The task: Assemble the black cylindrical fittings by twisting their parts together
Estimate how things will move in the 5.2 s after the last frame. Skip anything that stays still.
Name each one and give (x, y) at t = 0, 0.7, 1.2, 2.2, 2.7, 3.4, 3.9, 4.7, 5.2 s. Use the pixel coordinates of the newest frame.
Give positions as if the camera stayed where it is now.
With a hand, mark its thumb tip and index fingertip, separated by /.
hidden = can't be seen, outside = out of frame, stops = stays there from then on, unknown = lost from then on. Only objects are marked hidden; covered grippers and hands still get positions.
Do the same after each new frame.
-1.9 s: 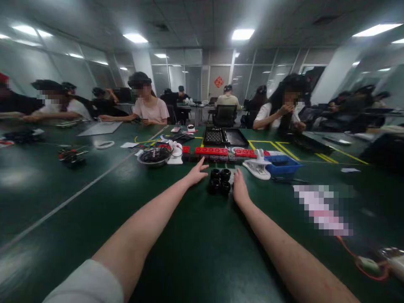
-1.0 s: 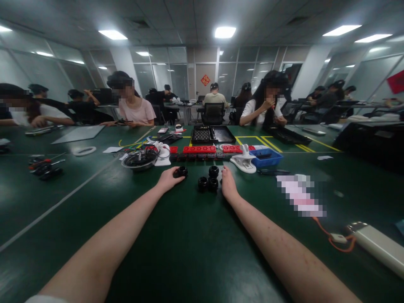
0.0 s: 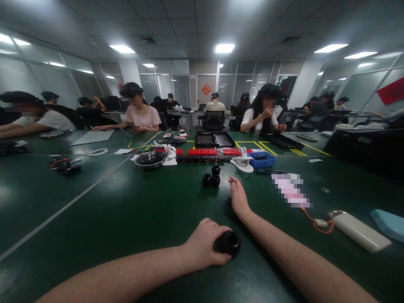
black cylindrical fitting body: (225, 244) (213, 230) (203, 219) stops
black fitting cap nut: (231, 242) (216, 222) (206, 214) stops
left hand: (229, 260)/(234, 236) (217, 245)/(214, 221) (204, 232)/(203, 216) stops
right hand: (233, 183)/(229, 178) (211, 229)/(212, 207) (199, 222)/(203, 206) (199, 222)/(206, 199) (205, 224)/(203, 196) (208, 223)/(202, 199) (202, 220)/(206, 199) stops

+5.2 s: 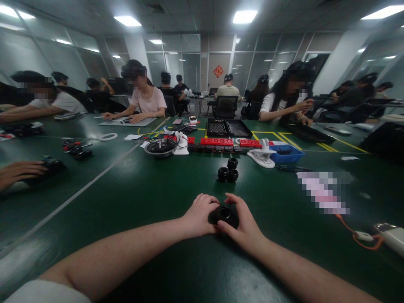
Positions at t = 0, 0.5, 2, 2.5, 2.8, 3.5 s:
left hand: (223, 231)/(222, 213) (223, 230)/(222, 212) (144, 183)/(145, 175) (228, 236)/(225, 195) (226, 232)/(220, 209) (224, 228)/(220, 212)

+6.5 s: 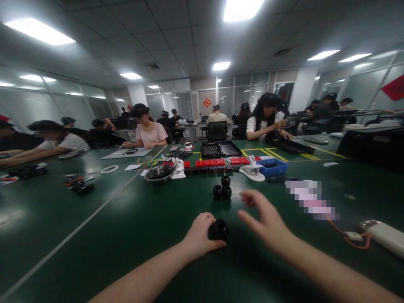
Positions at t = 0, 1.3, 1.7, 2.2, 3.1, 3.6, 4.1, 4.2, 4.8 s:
right hand: (234, 219)/(234, 201) (221, 236)/(219, 208) (222, 235)/(220, 212) (223, 232)/(220, 208) (227, 236)/(220, 210) (218, 236)/(219, 210) (222, 233)/(220, 207) stops

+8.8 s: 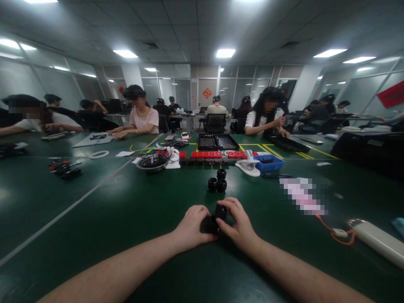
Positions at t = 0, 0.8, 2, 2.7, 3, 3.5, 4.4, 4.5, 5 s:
black cylindrical fitting body: (210, 225) (212, 225) (213, 228) (213, 228) (213, 229) (208, 230) (279, 224) (280, 224) (290, 233)
black fitting cap nut: (221, 211) (302, 208) (297, 228) (290, 224) (267, 208) (209, 225) (278, 220) (279, 220) (330, 208)
left hand: (215, 239)/(211, 220) (216, 239)/(211, 222) (218, 245)/(213, 225) (218, 247)/(213, 226) (218, 247)/(215, 226) (214, 255)/(213, 218) (215, 254)/(216, 216) stops
right hand: (221, 218)/(218, 204) (301, 210)/(310, 201) (300, 215)/(310, 205) (284, 227)/(285, 218) (261, 211)/(262, 201) (205, 235)/(206, 216) (272, 225)/(275, 214) (272, 225)/(274, 213) (325, 203)/(329, 198)

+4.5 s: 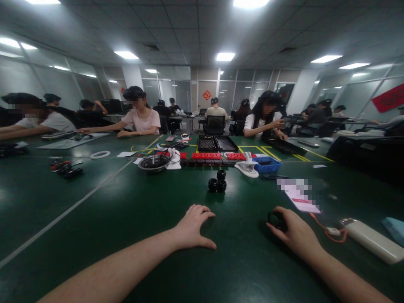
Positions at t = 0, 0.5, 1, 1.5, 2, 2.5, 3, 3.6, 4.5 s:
black cylindrical fitting body: (277, 223) (286, 231) (286, 231) (289, 229) (310, 223) stops
black fitting cap nut: (276, 219) (322, 207) (302, 210) (292, 225) (313, 219) (317, 223) stops
right hand: (270, 223)/(272, 212) (318, 203)/(323, 198) (300, 210)/(303, 203) (288, 233)/(281, 217) (301, 221)/(307, 214) (329, 203)/(339, 195) (228, 195)/(228, 186) (233, 187)/(235, 181) unknown

